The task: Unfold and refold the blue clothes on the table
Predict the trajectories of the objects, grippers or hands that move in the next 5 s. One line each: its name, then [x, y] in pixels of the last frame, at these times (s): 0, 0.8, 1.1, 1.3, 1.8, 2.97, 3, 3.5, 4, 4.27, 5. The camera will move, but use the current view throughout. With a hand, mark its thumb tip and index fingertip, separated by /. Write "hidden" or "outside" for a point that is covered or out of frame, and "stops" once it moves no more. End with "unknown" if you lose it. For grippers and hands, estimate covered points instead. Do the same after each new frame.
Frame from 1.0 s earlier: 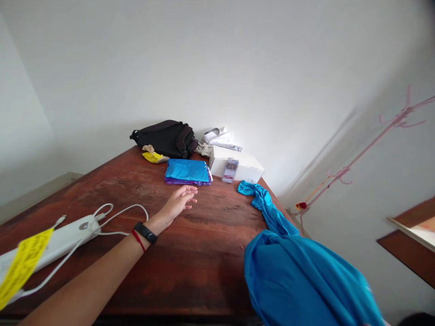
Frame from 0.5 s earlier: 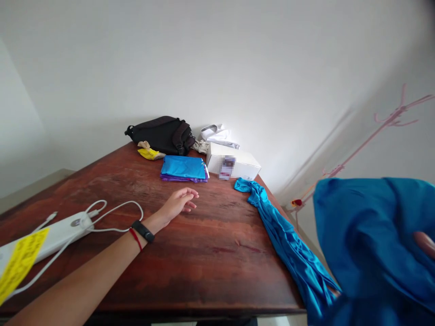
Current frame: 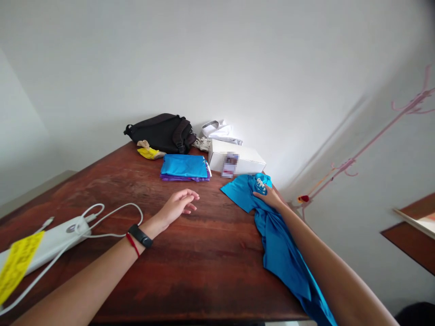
turquoise satin shirt: [282, 240] [278, 242] [279, 246] [278, 245] [277, 245] [302, 248] stops
two-tone blue jersey: [185, 166] [185, 166] [185, 166] [185, 166] [185, 166] [180, 166] [179, 167] [203, 202] [214, 216] stops
left hand: [197, 195]/[198, 198] [198, 196]/[199, 199] [197, 197]/[198, 200] [197, 196]/[198, 199] [196, 197]/[198, 199] [193, 197]/[196, 196] [193, 197]/[195, 195] [194, 192]/[208, 198] [213, 217]/[215, 204] [209, 205]/[212, 202] [213, 215]/[214, 205]
right hand: [254, 191]/[261, 182] [247, 180]/[246, 182] [235, 194]/[234, 189] [235, 195]/[235, 188] [244, 191]/[245, 185] [199, 166]/[195, 163] [199, 165]/[196, 163] [207, 214]/[205, 217] [216, 226]/[208, 213] [218, 232]/[210, 219] [223, 210]/[204, 212]

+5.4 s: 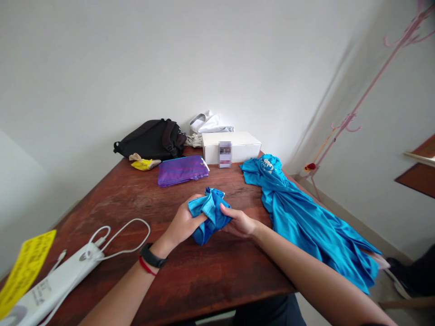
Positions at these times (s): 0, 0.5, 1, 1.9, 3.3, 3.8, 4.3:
two-tone blue jersey: [209, 215] [209, 215] [203, 210] hidden [202, 197] [195, 192] [203, 207]
left hand: [213, 211]/[212, 203] [211, 210]/[209, 208] [194, 193]/[194, 192] unknown
right hand: [220, 206]/[204, 208] [218, 206]/[203, 214] [219, 201]/[205, 205] [207, 221]/[206, 203] [257, 173]/[255, 170] [276, 167]/[271, 165] unknown

